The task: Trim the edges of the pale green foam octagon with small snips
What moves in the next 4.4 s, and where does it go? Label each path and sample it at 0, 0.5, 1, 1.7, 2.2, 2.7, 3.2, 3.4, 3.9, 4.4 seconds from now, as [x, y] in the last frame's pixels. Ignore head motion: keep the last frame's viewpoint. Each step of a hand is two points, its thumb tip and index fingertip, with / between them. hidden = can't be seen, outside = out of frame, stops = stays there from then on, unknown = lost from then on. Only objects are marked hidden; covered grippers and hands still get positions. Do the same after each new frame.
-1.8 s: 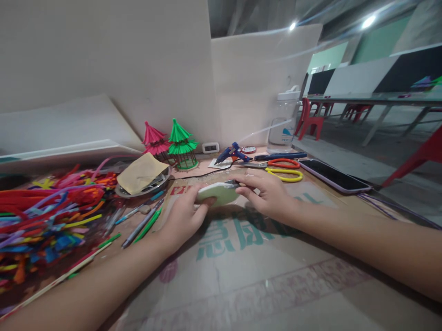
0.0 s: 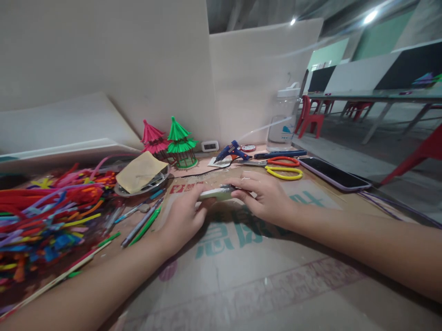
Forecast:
small metal snips: [231, 188] [235, 183] [232, 189] [230, 190] [240, 179] [237, 175] [241, 185] [243, 181] [238, 175] [237, 178]
left hand: [207, 201]/[214, 195] [208, 196]/[212, 192] [208, 200]/[210, 198] [208, 201]/[212, 197] [211, 195]/[209, 191] [211, 192]/[209, 189] [214, 191]/[210, 184] [215, 193]/[211, 182] [215, 193]/[209, 182] [214, 195]/[211, 187]
right hand: [233, 192]/[224, 185] [236, 188]/[227, 180] [233, 194]/[225, 188] [232, 194]/[224, 189] [235, 183]/[233, 180] [240, 178]/[232, 174] [229, 190]/[233, 195] [232, 183]/[235, 189] [239, 178]/[231, 176] [237, 182]/[230, 178]

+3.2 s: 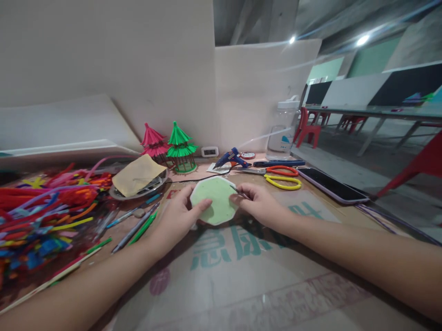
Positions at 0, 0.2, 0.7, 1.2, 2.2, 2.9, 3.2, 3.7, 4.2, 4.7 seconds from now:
small metal snips: [241, 193] [243, 190] [238, 182] [237, 186] [243, 190] [233, 195] [233, 198] [235, 190] stops
left hand: [214, 198]/[209, 191] [214, 201]/[210, 189] [214, 200]/[208, 189] [213, 202]/[210, 194] [215, 200]/[210, 191] [210, 203]/[209, 202] [209, 205]/[210, 203] [210, 203]/[208, 197] [208, 207]/[208, 202] [209, 206]/[209, 201]
right hand: [228, 198]/[232, 203] [232, 191]/[235, 197] [239, 186]/[231, 184] [237, 190]/[230, 185] [235, 193]/[232, 190] [233, 201]/[227, 193] [232, 202]/[226, 198] [236, 195]/[230, 186] [235, 199]/[229, 188] [236, 195]/[229, 189]

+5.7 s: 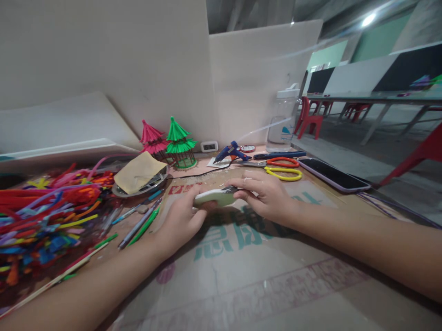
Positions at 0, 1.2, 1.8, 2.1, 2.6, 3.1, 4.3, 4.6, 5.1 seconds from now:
left hand: [209, 203]/[211, 199] [211, 205]/[212, 203] [210, 205]/[212, 203] [211, 204]/[212, 202] [211, 204]/[215, 201] [209, 205]/[216, 200] [205, 197]/[213, 190] stops
right hand: [234, 194]/[226, 186] [231, 197]/[225, 188] [231, 195]/[224, 188] [231, 194]/[225, 188] [230, 196]/[225, 187] [230, 200]/[223, 195] [234, 191]/[226, 185] stops

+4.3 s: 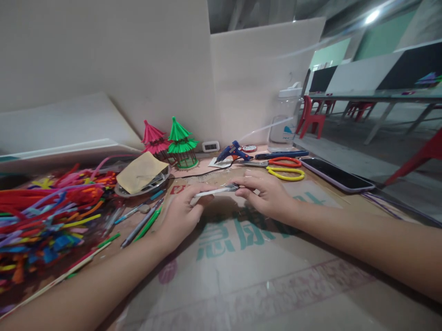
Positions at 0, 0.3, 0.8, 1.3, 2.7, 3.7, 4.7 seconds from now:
small metal snips: [235, 187] [235, 187] [235, 187] [235, 186] [238, 182] [230, 194] [240, 179]

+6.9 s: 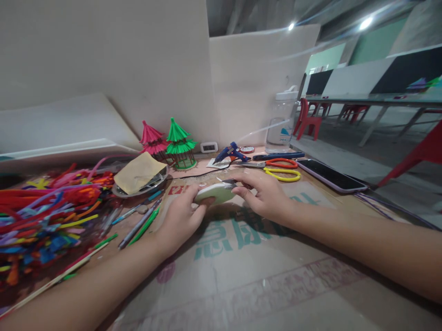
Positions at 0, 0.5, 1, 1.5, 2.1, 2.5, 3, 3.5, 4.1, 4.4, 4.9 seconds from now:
small metal snips: [232, 184] [230, 187] [233, 186] [236, 179] [232, 188] [232, 189] [234, 184] [230, 195] [235, 178] [233, 184] [234, 184]
right hand: [233, 189]/[227, 180] [232, 192]/[226, 184] [231, 192]/[226, 185] [236, 184]/[229, 178] [232, 193]/[226, 187] [232, 193]/[227, 190] [235, 187]/[229, 183] [230, 199]/[223, 194] [237, 180]/[230, 178] [235, 187]/[228, 182] [235, 188]/[229, 185]

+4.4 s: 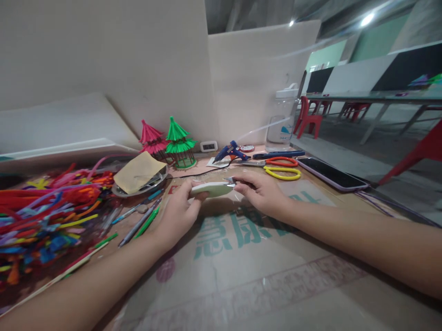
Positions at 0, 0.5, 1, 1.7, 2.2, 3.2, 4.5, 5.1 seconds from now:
small metal snips: [233, 183] [234, 183] [233, 183] [232, 185] [231, 186] [240, 190] [241, 186] [233, 180]
right hand: [235, 186]/[228, 181] [234, 187]/[228, 184] [235, 184]/[230, 185] [232, 190]/[226, 186] [231, 190]/[226, 188] [241, 190]/[233, 190] [237, 188]/[230, 185] [235, 185]/[227, 176]

